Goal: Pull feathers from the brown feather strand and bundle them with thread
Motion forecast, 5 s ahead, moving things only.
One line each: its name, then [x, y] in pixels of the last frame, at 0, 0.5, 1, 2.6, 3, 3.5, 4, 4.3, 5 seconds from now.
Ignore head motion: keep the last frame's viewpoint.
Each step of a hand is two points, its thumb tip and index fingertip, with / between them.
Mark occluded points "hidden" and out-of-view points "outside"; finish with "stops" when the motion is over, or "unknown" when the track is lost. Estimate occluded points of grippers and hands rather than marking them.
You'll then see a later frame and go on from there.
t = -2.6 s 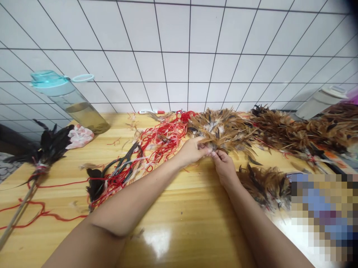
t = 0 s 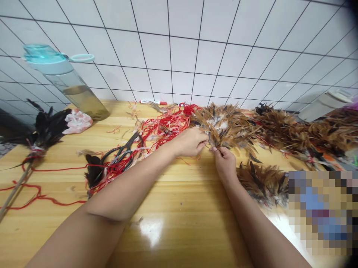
small brown feather bundle: [217, 140] [215, 140] [227, 137] [223, 136] [221, 137] [219, 137] [219, 140] [218, 139] [217, 143]
left hand: [204, 143]/[204, 147] [206, 143]/[208, 144] [200, 133]/[201, 135] [220, 145]/[216, 145] [221, 144]/[217, 143] [215, 145]/[213, 143] [211, 147]/[211, 147] [215, 148]/[213, 148] [220, 151]/[217, 151]
right hand: [214, 147]/[209, 150] [210, 150]/[207, 152] [221, 143]/[222, 148] unknown

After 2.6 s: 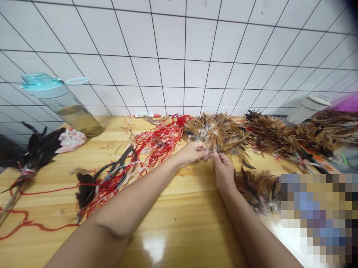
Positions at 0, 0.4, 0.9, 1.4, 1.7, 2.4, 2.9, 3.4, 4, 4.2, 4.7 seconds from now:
small brown feather bundle: [214, 144] [212, 146] [210, 146] [210, 148] [209, 148] [208, 152] [208, 150] [208, 147] [210, 149] stops
left hand: [212, 154]/[208, 154] [212, 153]/[209, 152] [207, 154]/[205, 152] [203, 156]/[203, 156] [206, 158]/[205, 157] [211, 161]/[209, 161] [208, 152]/[203, 153] [207, 151]/[202, 152] [209, 153]/[205, 154] [210, 153]/[206, 154] [211, 161]/[210, 158]

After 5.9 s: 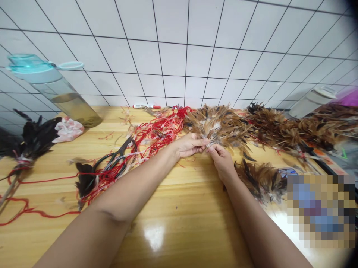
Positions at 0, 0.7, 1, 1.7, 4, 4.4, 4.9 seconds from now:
small brown feather bundle: [213, 139] [213, 138] [212, 140] [212, 142] hidden [204, 142] [209, 142]
left hand: [210, 142]/[208, 143] [212, 145]/[208, 144] [212, 149]/[210, 145] [211, 152]/[208, 150] unknown
right hand: [208, 147]/[207, 152] [208, 146]/[207, 146] [205, 149]/[203, 150] [209, 154]/[206, 157] unknown

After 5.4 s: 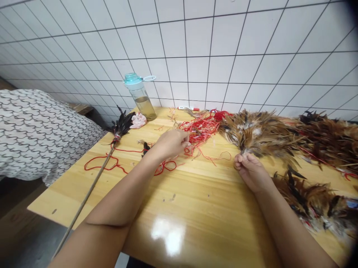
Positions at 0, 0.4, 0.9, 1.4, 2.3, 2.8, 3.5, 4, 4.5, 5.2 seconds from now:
small brown feather bundle: [246, 145] [244, 144] [244, 144] [242, 144] [212, 127] [211, 134] [205, 133] [212, 136] [197, 154] [204, 135]
thin pale red thread: hidden hidden hidden [174, 133] [210, 148] [210, 153] [208, 155] [210, 156] [202, 144] [211, 154]
left hand: [188, 145]/[186, 146] [172, 163]/[173, 164] [174, 150]/[175, 153] [172, 133]/[172, 135] [207, 141]/[207, 144] [207, 142]/[206, 145] [204, 141]/[207, 144] [210, 145]/[209, 149] [202, 137]/[204, 140] [211, 146]/[211, 151]
right hand: [241, 158]/[242, 161] [240, 157]/[241, 161] [239, 159]/[240, 162] [238, 158]/[239, 164] [213, 138]/[214, 146] [216, 142]/[216, 148] [210, 142]/[211, 148] [222, 143]/[219, 146] [208, 150]/[203, 150] [217, 144]/[214, 146]

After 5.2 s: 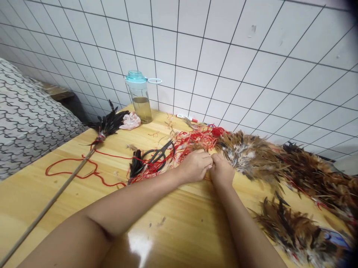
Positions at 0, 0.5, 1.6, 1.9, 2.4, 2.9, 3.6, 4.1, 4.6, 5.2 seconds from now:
small brown feather bundle: [200, 150] [201, 151] [210, 146] [209, 146] [213, 146] [213, 147] [212, 147] [211, 146] [210, 146] [207, 144]
thin pale red thread: [208, 173] hidden [200, 170] [199, 171] stops
right hand: [213, 161]/[209, 163] [206, 158]/[205, 165] [203, 159]/[204, 158] [202, 160]/[203, 160] [204, 160]/[206, 162] [204, 162]/[207, 163] [205, 160]/[206, 157] [203, 160]/[205, 160] [202, 160]/[205, 163] [204, 158]/[208, 162]

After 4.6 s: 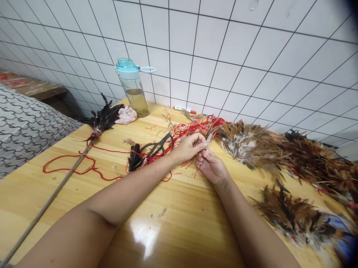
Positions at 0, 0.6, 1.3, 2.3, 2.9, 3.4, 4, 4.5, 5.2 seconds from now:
small brown feather bundle: [210, 136] [206, 135] [206, 136] [204, 135] [203, 135] [201, 136] [201, 138] [203, 140] [201, 142]
thin pale red thread: [197, 164] [198, 162] [198, 163] [197, 166] [197, 166] [206, 146] [205, 150] [206, 152] [208, 155]
right hand: [201, 152]/[205, 154] [204, 149]/[207, 153] [205, 150]/[208, 152] [202, 150]/[205, 153] [201, 148]/[204, 153] [206, 147]/[208, 146] [206, 151]/[202, 149] [210, 151]/[205, 152] [216, 157]/[212, 156]

